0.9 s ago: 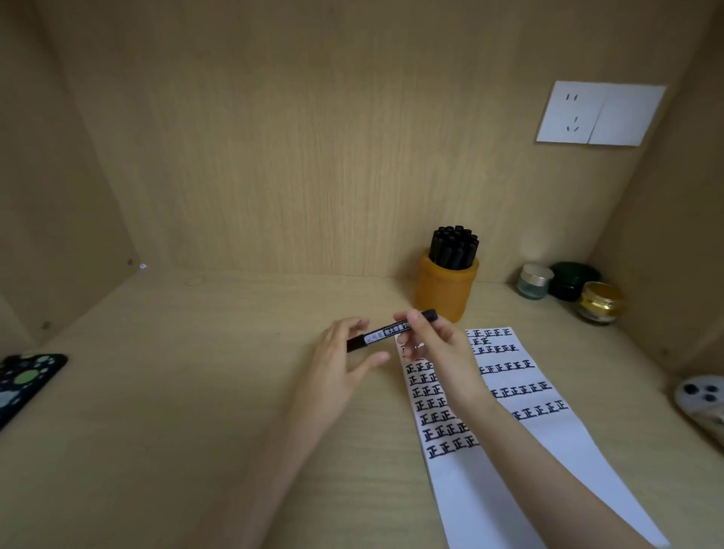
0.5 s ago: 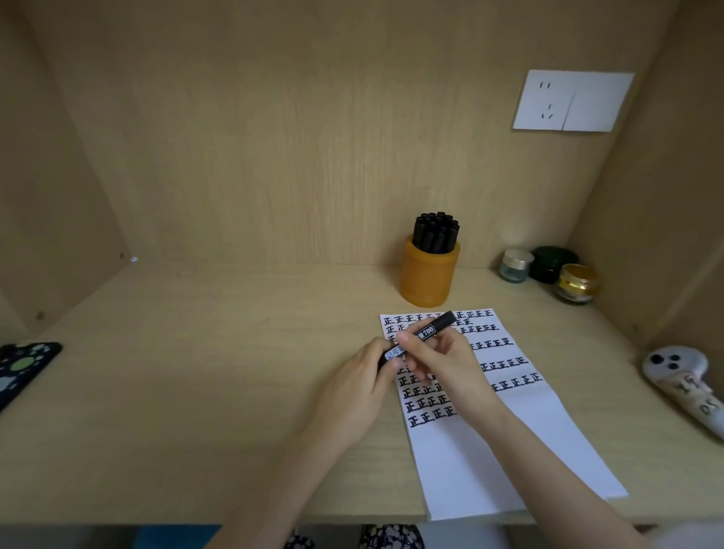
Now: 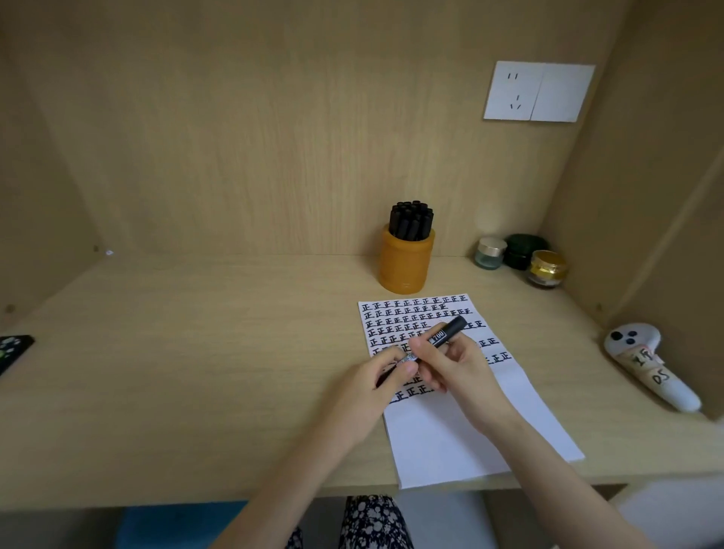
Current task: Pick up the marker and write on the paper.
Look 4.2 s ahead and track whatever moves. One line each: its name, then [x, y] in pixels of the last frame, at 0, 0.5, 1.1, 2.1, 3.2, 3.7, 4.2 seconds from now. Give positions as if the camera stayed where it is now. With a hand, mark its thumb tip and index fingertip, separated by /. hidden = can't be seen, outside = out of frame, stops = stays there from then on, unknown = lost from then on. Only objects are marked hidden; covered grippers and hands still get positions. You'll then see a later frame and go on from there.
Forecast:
black marker: [423, 349] [502, 352] [500, 356] [500, 357] [501, 358] [505, 359] [514, 355]
black marker cap: [385, 377] [379, 419] stops
left hand: [422, 361]/[422, 374] [421, 426]/[415, 423] stops
right hand: [410, 336]/[418, 356] [471, 335]/[476, 359] [470, 348]/[482, 366] [472, 356]/[488, 370] [472, 355]/[485, 369] [478, 356]/[486, 369] [482, 337]/[494, 358]

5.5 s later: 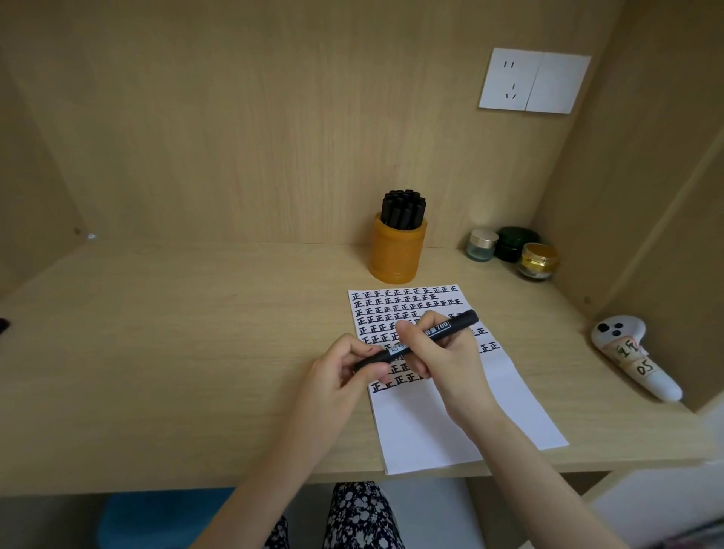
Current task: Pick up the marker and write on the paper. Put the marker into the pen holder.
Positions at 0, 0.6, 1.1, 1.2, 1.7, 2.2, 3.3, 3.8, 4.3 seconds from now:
black marker: [419, 338] [407, 324] [414, 275] [421, 261] [437, 187] [428, 190] [416, 201] stops
black marker cap: [368, 361] [362, 343] [388, 259] [407, 234] [451, 164] [441, 168] [423, 182] stops
left hand: [389, 366]/[384, 361] [383, 345]/[379, 341] [415, 258]/[404, 262] [419, 234]/[409, 239] [415, 211]/[381, 183] [408, 206]/[394, 184] [408, 204]/[392, 179] [405, 200]/[391, 181] [404, 197]/[393, 184]
right hand: [398, 323]/[420, 347] [391, 307]/[394, 329] [404, 282]/[401, 262] [414, 262]/[418, 226] [437, 181]/[458, 151] [431, 185]/[446, 155] [415, 202]/[421, 173] stops

